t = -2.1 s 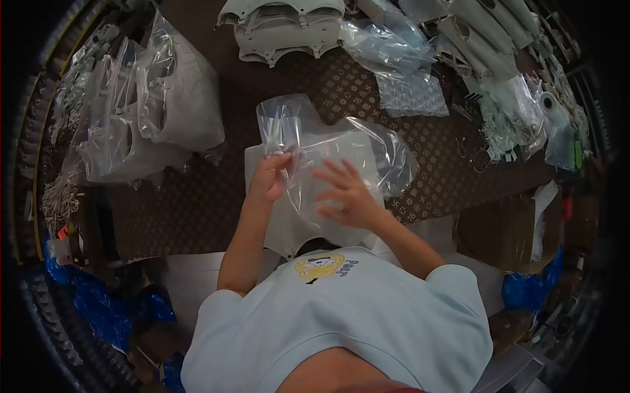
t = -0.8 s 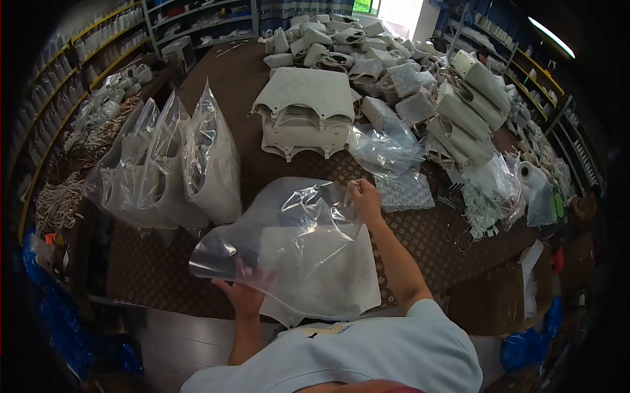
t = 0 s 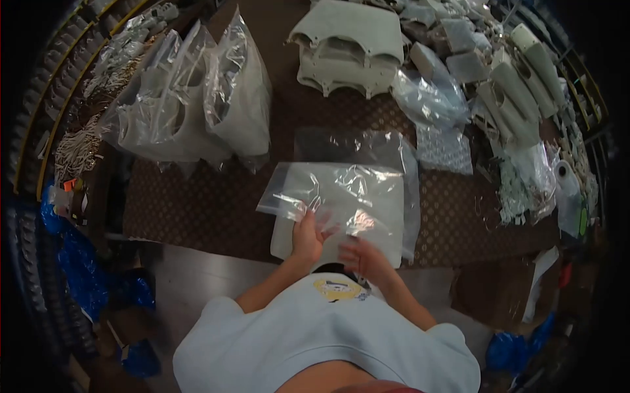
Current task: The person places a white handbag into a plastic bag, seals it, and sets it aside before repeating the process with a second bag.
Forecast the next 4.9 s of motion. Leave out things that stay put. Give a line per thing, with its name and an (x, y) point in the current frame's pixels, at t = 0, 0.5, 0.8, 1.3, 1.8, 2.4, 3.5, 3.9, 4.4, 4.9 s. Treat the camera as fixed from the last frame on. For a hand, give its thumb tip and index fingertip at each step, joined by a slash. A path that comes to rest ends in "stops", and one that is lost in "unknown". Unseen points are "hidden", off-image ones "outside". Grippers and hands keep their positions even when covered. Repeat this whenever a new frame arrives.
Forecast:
clear plastic zip bag: (340, 192) (355, 203) (363, 193) (353, 194) (349, 192) (352, 190) (360, 137) (357, 97) (359, 145) (374, 149)
left hand: (309, 209)/(310, 200) (337, 261)/(345, 270) (347, 177)/(340, 156) (355, 192)/(348, 169) (361, 240)/(360, 228) (363, 224)/(364, 222) (241, 121)/(251, 117) (278, 139)/(279, 138) (278, 175)/(274, 176) (298, 178)/(299, 163)
right hand: (359, 241)/(347, 237) (387, 241)/(375, 247) (394, 242)/(387, 246) (374, 234)/(368, 238) (371, 220)/(369, 233) (370, 221)/(362, 226) (469, 143)/(467, 139) (416, 159)/(409, 156) (407, 191)/(406, 196) (416, 199)/(423, 186)

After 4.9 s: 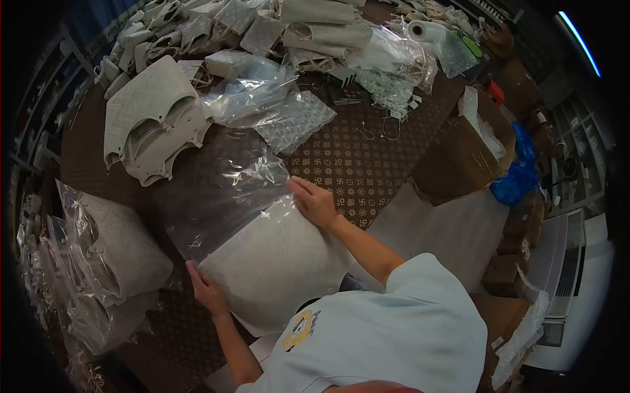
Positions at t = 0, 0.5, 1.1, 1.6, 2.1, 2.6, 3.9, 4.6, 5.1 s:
white handbag: (274, 265) (274, 265) (190, 247) (206, 283) (214, 290) (215, 285) (206, 298) (239, 292) (249, 266)
clear plastic zip bag: (224, 196) (235, 211) (184, 245) (191, 284) (203, 292) (206, 288) (194, 298) (230, 295) (241, 266)
left hand: (200, 274)/(191, 262) (210, 285)/(212, 279) (132, 334)/(125, 311) (117, 336)/(115, 314) (172, 348)/(153, 333) (140, 348)/(138, 350) (303, 198)/(299, 189) (169, 324)/(167, 327) (204, 325)/(174, 317)
right hand: (297, 196)/(290, 182) (309, 206)/(306, 206) (285, 125)/(294, 146) (296, 137)/(310, 154) (312, 203)/(283, 189) (302, 157)/(296, 155) (314, 183)/(318, 177) (336, 166)/(341, 166) (247, 224)/(240, 223)

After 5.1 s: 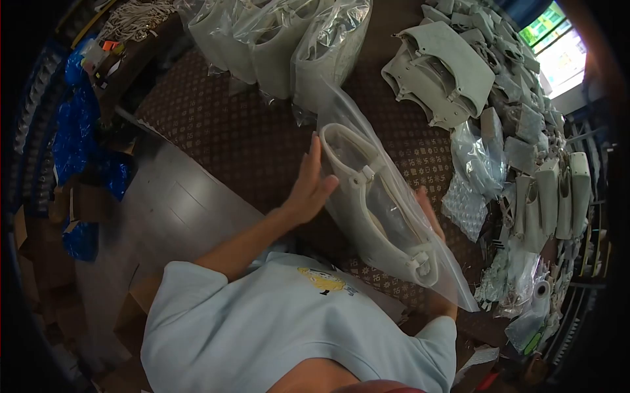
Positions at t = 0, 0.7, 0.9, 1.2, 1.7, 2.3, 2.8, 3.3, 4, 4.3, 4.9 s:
white handbag: (376, 206) (340, 216) (335, 209) (329, 197) (226, 143) (157, 99) (165, 85) (185, 59) (191, 53) (189, 62) (189, 62)
clear plastic zip bag: (384, 201) (349, 214) (343, 204) (331, 184) (216, 145) (152, 96) (160, 83) (179, 55) (187, 48) (185, 57) (185, 57)
white handbag: (448, 67) (448, 67) (448, 67) (448, 67) (448, 67) (448, 67) (448, 67) (448, 67) (448, 67) (452, 64) (360, 152)
white handbag sealed in plastic: (330, 47) (330, 47) (330, 47) (330, 47) (330, 47) (330, 47) (338, 52) (341, 48) (328, 33) stops
left hand: (332, 175)/(311, 132) (333, 137)/(339, 125) (292, 114)/(286, 110) (205, 124)/(207, 113) (186, 123)/(181, 117) (138, 68)/(144, 70) (145, 145)/(131, 142) (166, 94)/(161, 95) (173, 82)/(160, 84) (197, 104)/(183, 102) (316, 138)/(320, 134)
right hand: (412, 198)/(401, 188) (355, 162)/(359, 156) (360, 162)/(361, 158) (337, 140)/(334, 144) (231, 105)/(235, 98) (278, 124)/(291, 115) (307, 110)/(330, 95) (303, 97)/(320, 86) (408, 43)/(435, 57) (423, 51)/(446, 66) (317, 189)/(347, 173)

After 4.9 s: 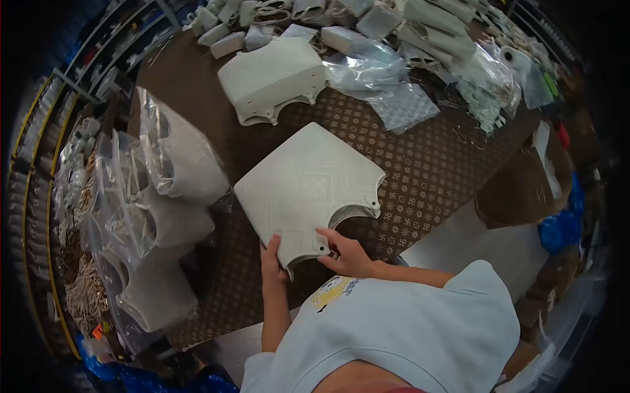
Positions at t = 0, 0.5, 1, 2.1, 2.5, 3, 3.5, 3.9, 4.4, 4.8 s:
white handbag: (307, 195) (343, 199) (353, 205) (361, 199) stops
clear plastic zip bag: hidden hidden hidden (349, 199) (351, 198) (358, 197) (368, 171) (366, 166) (356, 180) (348, 177)
pile of clear plastic bags: (379, 84) (379, 84) (380, 83) (393, 101) (398, 103) stops
left hand: (276, 234)/(274, 224) (316, 241)/(305, 226) (330, 243)/(306, 236) (302, 222)/(299, 210) (288, 207)/(264, 201) (371, 208)/(369, 178) (342, 175)/(323, 158) (355, 176)/(342, 152) (350, 190)/(333, 171) (360, 197)/(348, 177)
right hand: (322, 259)/(321, 226) (388, 174)/(398, 163) (389, 99)/(393, 92) (415, 107)/(413, 93) (406, 151)/(406, 152) (394, 136)/(392, 142) (442, 155)/(432, 151) (427, 167)/(418, 169) (395, 181)/(391, 185) (386, 179)/(385, 184)

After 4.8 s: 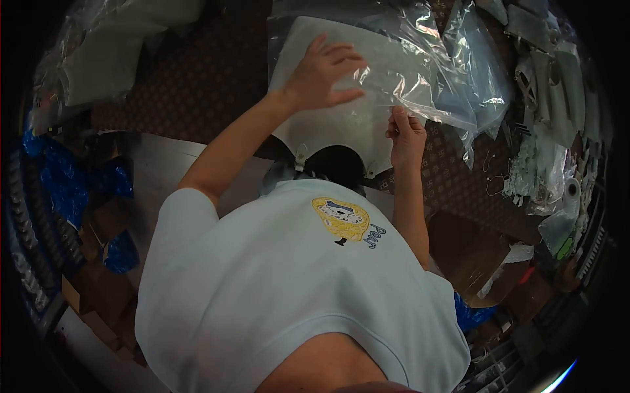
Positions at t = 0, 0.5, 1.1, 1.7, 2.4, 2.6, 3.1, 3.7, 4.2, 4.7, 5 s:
white handbag: (349, 93) (349, 93) (349, 93) (349, 93) (349, 93) (349, 93) (349, 93) (349, 93) (355, 31) (359, 59) (359, 58)
clear plastic zip bag: (364, 64) (355, 69) (352, 80) (370, 45) outside outside (371, 8) (355, 68) (366, 22) (372, 39) (370, 41)
left hand: (356, 92)/(364, 62) (354, 118)/(351, 112) (368, 98)/(369, 93) (259, 59)/(258, 60) outside (286, 5)/(292, 11) (287, 39)/(284, 39) (257, 112)/(263, 106) (153, 32)/(181, 11) (136, 27)/(144, 7) (181, 41)/(183, 2)
right hand: (398, 106)/(392, 109) (370, 105)/(366, 114) (364, 124)/(361, 125) (460, 111)/(463, 111) (467, 58)/(459, 51) (441, 60)/(431, 55) (441, 95)/(441, 92) (417, 153)/(412, 148) (542, 101)/(524, 117) (567, 126)/(559, 119) (529, 117)/(535, 100)

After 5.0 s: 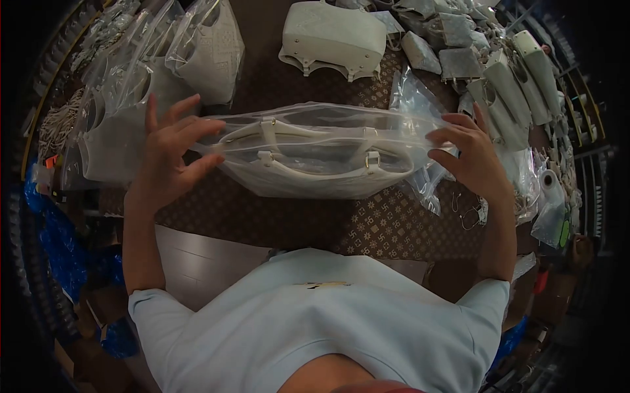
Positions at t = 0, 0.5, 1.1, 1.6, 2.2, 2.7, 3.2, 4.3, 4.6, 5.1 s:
white handbag: (313, 157) (306, 169) (328, 166) (321, 167) (289, 164) (321, 182) (300, 178) (275, 209) (256, 210) (258, 196)
clear plastic zip bag: (315, 147) (309, 157) (330, 157) (325, 158) (287, 154) (320, 175) (308, 168) (285, 201) (261, 200) (261, 185)
left hand: (213, 152)/(214, 128) (167, 152)/(163, 153) (166, 167)/(165, 162) (258, 148)/(245, 107) (437, 147)/(430, 143) (281, 143)/(277, 144) (192, 132)/(186, 118) (214, 134)/(208, 130) (162, 146)/(158, 145) (250, 254)/(232, 223)
right hand: (438, 149)/(439, 135) (445, 144)/(450, 141) (443, 152)/(448, 142) (445, 151)/(451, 148) (448, 153)/(453, 152) (453, 159)/(456, 163) (468, 177)/(455, 182) (243, 133)/(241, 129) (239, 141)/(240, 141) (269, 187)/(258, 178)

